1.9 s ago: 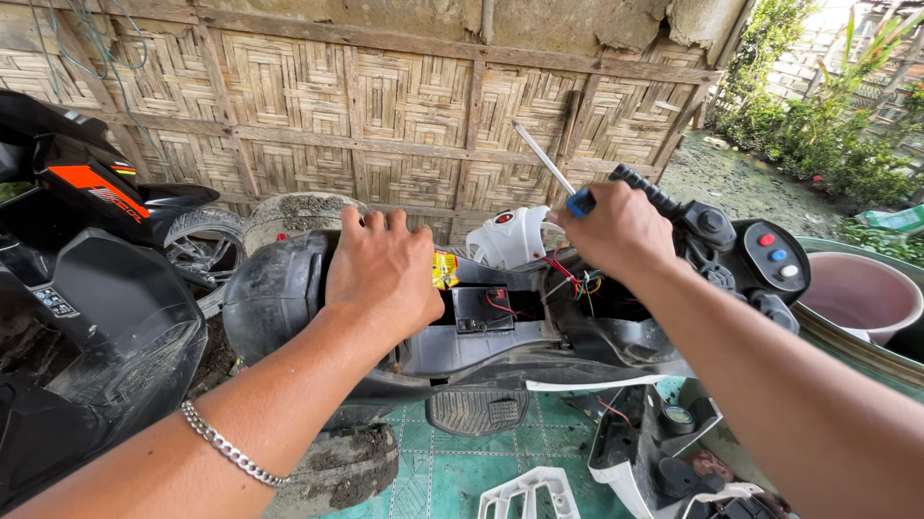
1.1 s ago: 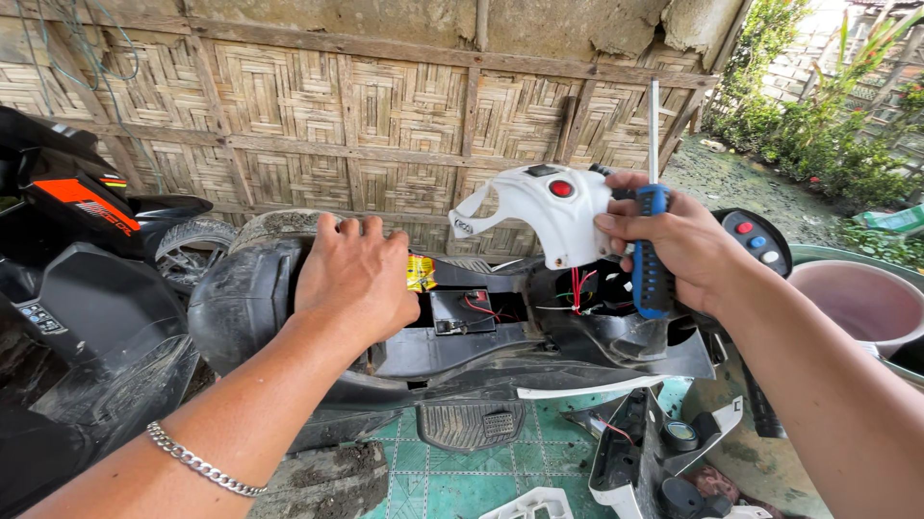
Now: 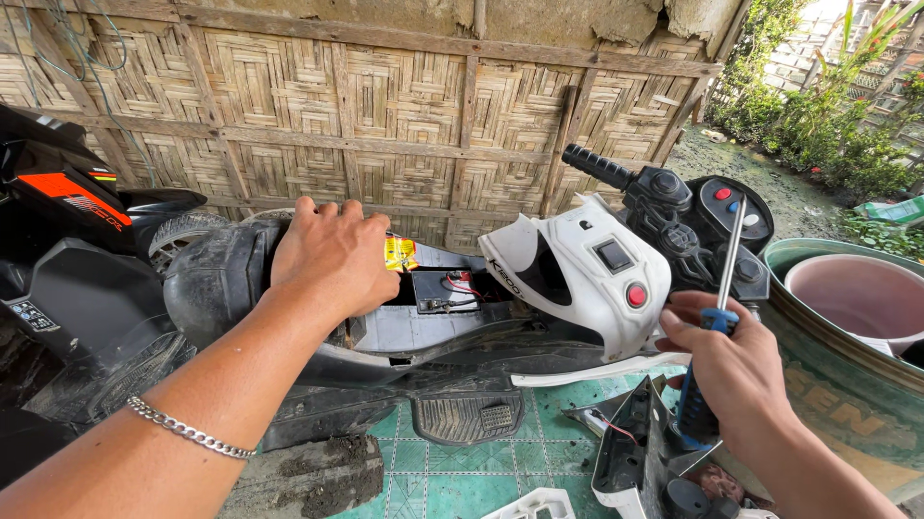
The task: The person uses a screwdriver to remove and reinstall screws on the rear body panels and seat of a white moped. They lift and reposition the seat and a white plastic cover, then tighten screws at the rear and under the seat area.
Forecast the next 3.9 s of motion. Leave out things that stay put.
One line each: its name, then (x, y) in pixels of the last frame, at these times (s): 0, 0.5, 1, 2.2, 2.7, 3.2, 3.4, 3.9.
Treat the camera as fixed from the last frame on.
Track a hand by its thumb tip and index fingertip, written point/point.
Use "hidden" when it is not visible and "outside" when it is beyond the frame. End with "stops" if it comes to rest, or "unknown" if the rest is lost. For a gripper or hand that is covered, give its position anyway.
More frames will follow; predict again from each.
blue and black screwdriver: (716, 326) (689, 326) (697, 303) (396, 270) (388, 287) (398, 301) stops
left hand: (385, 280)/(371, 234) (385, 280)/(371, 238) (381, 278)/(369, 231) (370, 201)/(349, 235) (366, 219)/(354, 229) (382, 220)/(361, 255) (379, 226)/(360, 251) (380, 231)/(364, 251)
right hand: (665, 314)/(671, 302) (647, 307)/(651, 302) (643, 274)/(659, 300) (375, 295)/(401, 242) (400, 290)/(466, 259) (394, 292)/(455, 272) (397, 297)/(452, 272) (406, 293)/(455, 282)

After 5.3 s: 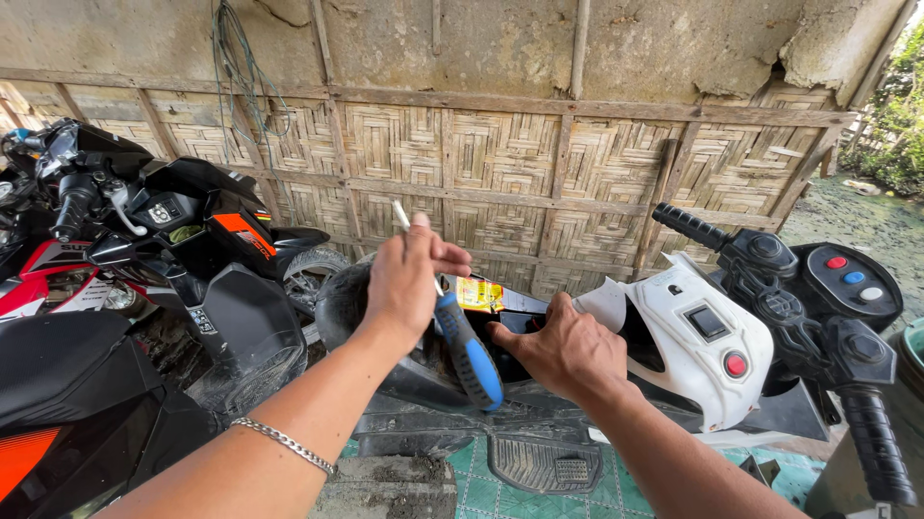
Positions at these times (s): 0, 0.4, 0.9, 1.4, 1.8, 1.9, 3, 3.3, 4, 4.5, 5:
blue and black screwdriver: (449, 308) (404, 299) (280, 326) (273, 345) (267, 377) (268, 380) (283, 340) (295, 334) (298, 343) (299, 364) (294, 383)
black and white toy moped: (541, 396) (541, 396) (541, 396) (541, 396) (525, 392) (523, 392) (535, 339) (527, 335) (508, 339) (524, 351) (505, 362)
left hand: (416, 207)/(439, 256) (382, 205)/(396, 227) (367, 257)/(350, 269) (372, 263)/(364, 277) (350, 265)/(325, 309) (345, 268)/(316, 315) (354, 250)/(344, 294) (363, 250)/(352, 292) (364, 266)/(363, 299) (359, 282)/(362, 310) (344, 293)/(348, 323)
right hand: (490, 332)/(557, 324) (492, 333)/(555, 327) (491, 327)/(554, 323) (485, 289)/(528, 281) (363, 278)/(369, 254) (366, 276)/(369, 253) (391, 350)/(380, 262) (399, 347)/(385, 260) (390, 351)/(375, 275) (402, 379)/(383, 288) (386, 344)/(389, 276)

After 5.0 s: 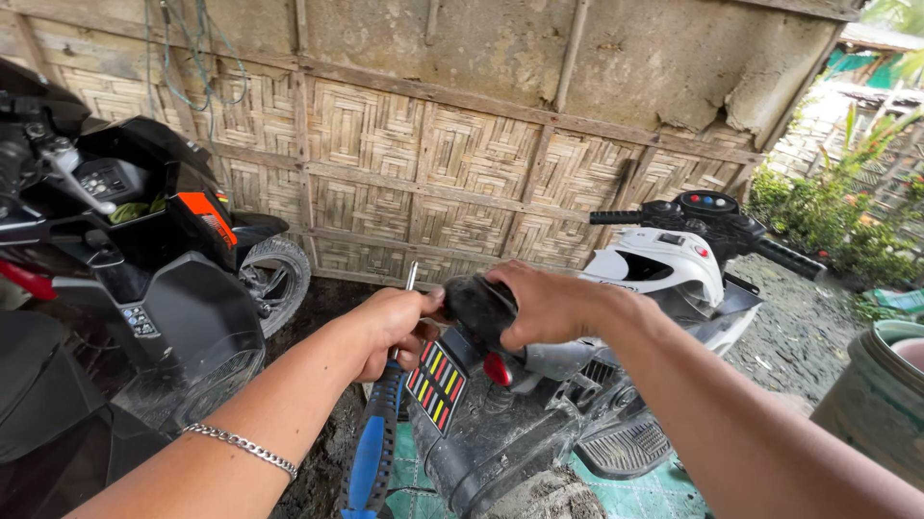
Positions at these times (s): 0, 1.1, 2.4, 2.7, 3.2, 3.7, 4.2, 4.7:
blue and black screwdriver: (385, 392) (407, 413) (365, 392) (365, 395) (395, 404) (374, 398) (418, 421) (479, 414)
black and white toy moped: (599, 360) (580, 358) (597, 361) (590, 357) (603, 348) (573, 364) (589, 362) (581, 345)
left hand: (436, 292)/(443, 324) (446, 317)/(453, 316) (426, 290)/(411, 316) (421, 280)/(409, 304) (434, 283)/(428, 320) (450, 281)/(424, 328) (448, 282)/(438, 337) (458, 299)/(454, 323)
right hand: (509, 345)/(490, 275) (462, 278)/(439, 283) (541, 311)/(517, 293) (518, 297)/(500, 279) (518, 321)/(496, 291) (590, 333)/(578, 320) (540, 335)/(532, 333) (493, 371)/(478, 378)

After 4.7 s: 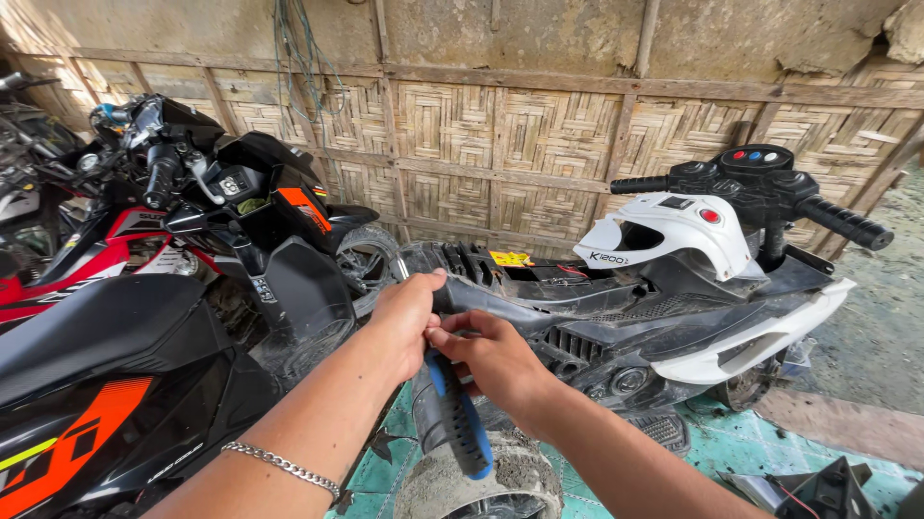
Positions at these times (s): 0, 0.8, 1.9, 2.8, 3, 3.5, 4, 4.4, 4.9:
blue and black screwdriver: (440, 371) (510, 361) (577, 428) (566, 517) outside outside outside stops
black and white toy moped: (592, 324) (611, 322) (590, 336) stops
left hand: (437, 270)/(439, 292) (436, 263)/(442, 283) (541, 390)/(538, 383) (548, 432)/(562, 439) (546, 460)/(554, 436) outside/(533, 456) outside/(539, 469) outside/(547, 475) outside/(571, 485)
right hand: (435, 331)/(436, 339) (490, 316)/(483, 324) (559, 383)/(545, 404) (546, 517)/(560, 495) outside/(568, 504) outside outside/(568, 516) outside/(563, 512) (567, 512)/(563, 512)

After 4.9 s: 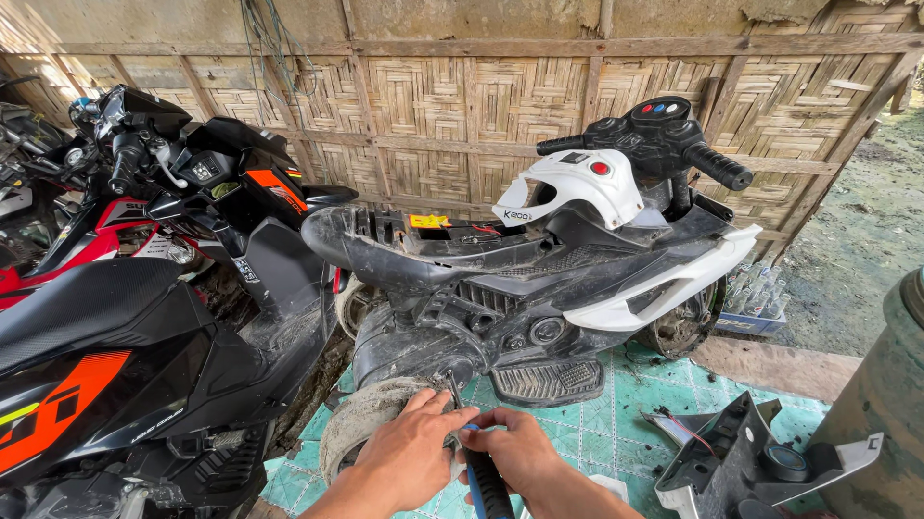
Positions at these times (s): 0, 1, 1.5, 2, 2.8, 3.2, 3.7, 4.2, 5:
left hand: (445, 458)/(470, 410) (445, 456)/(468, 424) (445, 450)/(467, 420) (440, 457)/(465, 424) (455, 467)/(480, 427) (454, 470)/(474, 427) (451, 451)/(480, 420) (449, 463)/(473, 423) (449, 443)/(470, 417)
right hand: (463, 431)/(466, 433) (470, 438)/(471, 440) (471, 435)/(473, 435) (459, 442)/(472, 436) (470, 446)/(489, 436) (475, 444)/(473, 430) (474, 440)/(463, 457) (458, 447)/(470, 461) (474, 430)/(472, 448)

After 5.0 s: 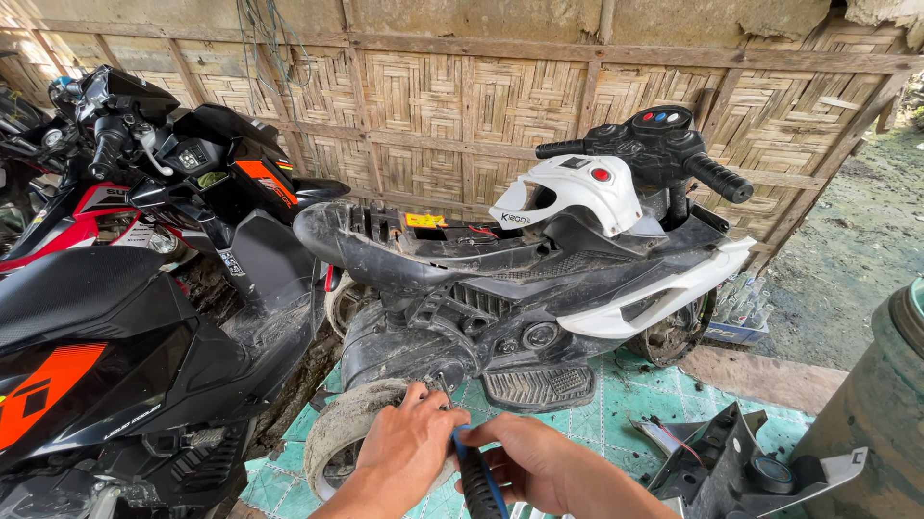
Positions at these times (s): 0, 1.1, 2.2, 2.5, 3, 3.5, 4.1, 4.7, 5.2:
blue and black screwdriver: (466, 450) (463, 451) (466, 445) (469, 455) (478, 459) (468, 460) (465, 459) (463, 466) (466, 471)
left hand: (439, 447)/(461, 421) (437, 459)/(462, 427) (439, 467)/(464, 422) (445, 505)/(475, 437) outside/(479, 425) outside/(464, 428) outside/(465, 431) outside/(463, 425) outside/(476, 423)

